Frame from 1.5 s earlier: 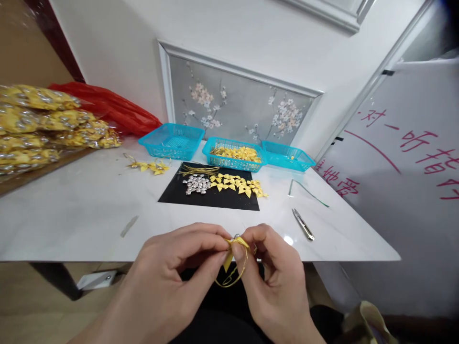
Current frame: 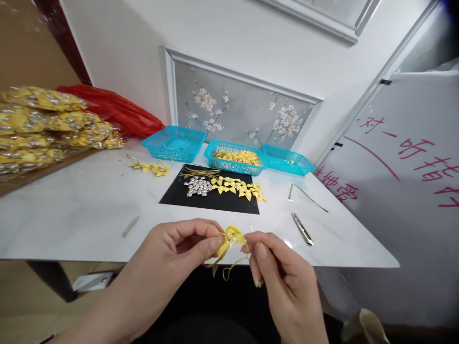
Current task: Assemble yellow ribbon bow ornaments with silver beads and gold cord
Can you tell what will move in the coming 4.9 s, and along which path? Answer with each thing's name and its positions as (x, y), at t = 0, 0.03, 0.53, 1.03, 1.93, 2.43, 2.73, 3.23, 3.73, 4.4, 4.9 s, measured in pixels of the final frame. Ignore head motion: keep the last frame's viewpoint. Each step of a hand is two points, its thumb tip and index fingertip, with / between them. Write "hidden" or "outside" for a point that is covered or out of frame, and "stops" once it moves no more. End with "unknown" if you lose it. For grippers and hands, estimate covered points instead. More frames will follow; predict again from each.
yellow ribbon bow with silver bead and gold cord: (229, 238) (229, 238) (226, 238) (225, 240) (227, 241) (229, 243) (229, 243) (228, 242) (228, 242) (227, 249) (226, 248)
sewing needle with yellow thread: (242, 256) (244, 258) (237, 255) (207, 277) (231, 251) (232, 250) (231, 249) (230, 249) (230, 249) (231, 254) (247, 252)
left hand: (228, 235)/(227, 250) (229, 235)/(227, 250) (217, 236)/(223, 250) (219, 239)/(223, 254) (227, 237)/(221, 250) (230, 240)/(223, 252) (234, 240)/(226, 251) (231, 244)/(219, 256) (229, 249)/(223, 250) (230, 251)/(221, 262) (232, 241)/(221, 263)
right hand: (255, 246)/(240, 243) (259, 248)/(242, 246) (249, 240)/(234, 257) (225, 279)/(198, 283) (248, 257)/(228, 254) (246, 257)/(228, 253) (245, 258)/(226, 256) (245, 247)/(227, 251) (243, 244)/(226, 252) (241, 248)/(224, 257) (255, 254)/(242, 257)

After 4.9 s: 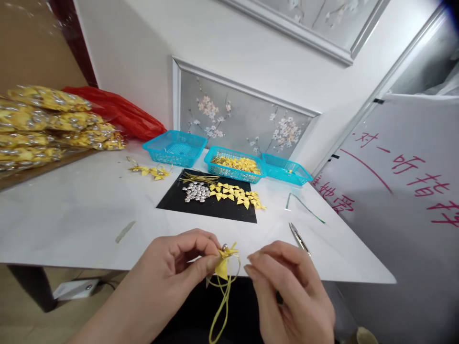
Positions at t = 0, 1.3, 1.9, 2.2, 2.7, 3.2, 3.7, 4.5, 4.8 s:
yellow ribbon bow with silver bead and gold cord: (225, 258) (213, 251) (227, 255) (226, 256) (229, 253) (228, 248) (224, 252) (224, 254) (226, 249)
sewing needle with yellow thread: (247, 263) (286, 261) (231, 293) (240, 282) (254, 265) hidden hidden hidden hidden
left hand: (232, 251)/(219, 274) (215, 244)/(205, 260) (219, 252)/(220, 239) (226, 256)/(233, 257) (218, 254)/(225, 256) (215, 252)/(222, 259) (218, 259)/(222, 267) (219, 257)/(220, 268) (217, 254)/(224, 255)
right hand: (254, 265)/(241, 269) (289, 262)/(277, 254) (235, 247)/(240, 273) (233, 243)/(238, 272) (235, 260)/(230, 265) (239, 254)/(226, 260) (240, 250)/(226, 262) (238, 255)/(229, 259) (220, 267)/(212, 273)

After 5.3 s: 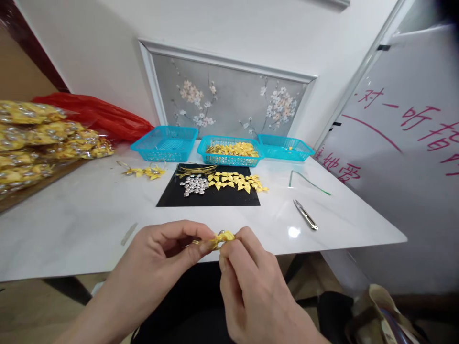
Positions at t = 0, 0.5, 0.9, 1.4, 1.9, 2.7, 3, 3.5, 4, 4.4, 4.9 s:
sewing needle with yellow thread: hidden (271, 260) (249, 255) (224, 249) hidden hidden (227, 269) (215, 245) (233, 261) (230, 261) (227, 261)
left hand: (214, 243)/(219, 243) (215, 244)/(224, 248) (217, 245)/(220, 253) (218, 242)/(224, 250) (219, 243)/(226, 252) (212, 244)/(225, 253) (219, 239)/(221, 257) (213, 240)/(217, 254) (211, 240)/(216, 248) stops
right hand: (233, 262)/(220, 274) (244, 254)/(238, 259) (231, 252)/(215, 262) (237, 248)/(223, 267) (235, 251)/(226, 275) (223, 252)/(213, 263) (217, 271)/(202, 276) (231, 243)/(215, 243) (235, 234)/(214, 230) (234, 235)/(221, 238) (234, 234)/(216, 236)

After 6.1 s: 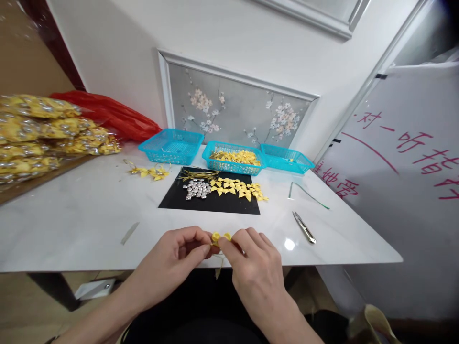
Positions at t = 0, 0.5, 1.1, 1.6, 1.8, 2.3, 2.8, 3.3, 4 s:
sewing needle with yellow thread: hidden hidden (286, 198) (312, 203) (307, 210) (291, 217) (272, 225) (247, 236) (281, 229)
left hand: (216, 244)/(213, 255) (223, 247)/(227, 258) (216, 253)/(212, 265) (206, 256)/(196, 264) (209, 256)/(197, 266) (212, 254)/(207, 270) (226, 244)/(217, 235) (225, 252)/(218, 250) (225, 247)/(218, 248)
right hand: (233, 240)/(219, 244) (226, 241)/(209, 245) (291, 195)/(292, 197) (314, 197)/(318, 199) (302, 202)/(309, 194) (228, 243)/(223, 248) (230, 243)/(222, 251) (251, 235)/(245, 252) (275, 243)/(261, 255)

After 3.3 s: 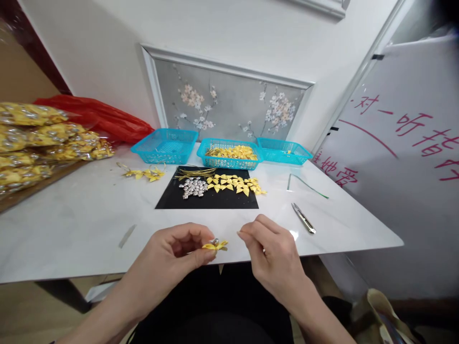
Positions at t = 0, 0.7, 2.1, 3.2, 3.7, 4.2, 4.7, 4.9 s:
yellow ribbon bow with silver bead and gold cord: (216, 246) (214, 243) (221, 253) (219, 236) (216, 230) (219, 234) (220, 232) (215, 229)
metal thread snips: (303, 218) (303, 218) (303, 218) (296, 212) (232, 248) (229, 244) (234, 236) (276, 207)
sewing needle with yellow thread: (242, 232) (273, 224) (277, 229) (235, 263) stops
left hand: (221, 250)/(213, 248) (219, 246)/(214, 246) (221, 257)/(221, 244) (218, 236)/(215, 232) (226, 224)/(220, 218) (218, 240)/(214, 238) (222, 235)/(217, 231) (219, 234)/(213, 229)
right hand: (247, 231)/(241, 248) (269, 238)/(254, 252) (285, 230)/(278, 242) (294, 212)/(297, 212) (239, 249)/(224, 274) (233, 242)/(220, 261) (240, 231)/(226, 246) (276, 212)/(268, 207)

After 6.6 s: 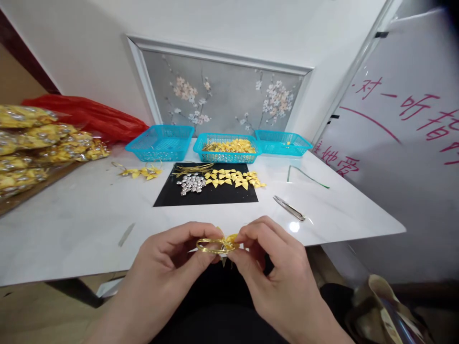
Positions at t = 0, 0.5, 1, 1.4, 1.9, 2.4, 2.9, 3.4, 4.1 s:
yellow ribbon bow with silver bead and gold cord: (225, 245) (229, 249) (228, 247) (227, 244) (227, 248) (220, 251) (223, 258) (222, 260) (215, 243)
left hand: (222, 246)/(226, 242) (223, 251)/(228, 266) (221, 252)/(226, 247) (219, 243)/(228, 255) (214, 249)/(223, 266) (217, 250)/(225, 257) (215, 259)/(223, 269) (212, 260)/(219, 268) (210, 245)/(210, 237)
right hand: (237, 245)/(236, 252) (240, 241)/(237, 257) (239, 253)/(242, 249) (238, 247)/(231, 257) (238, 245)/(231, 261) (233, 260)/(213, 259) (229, 270)/(222, 285) (240, 262)/(236, 242) (246, 246)/(235, 235)

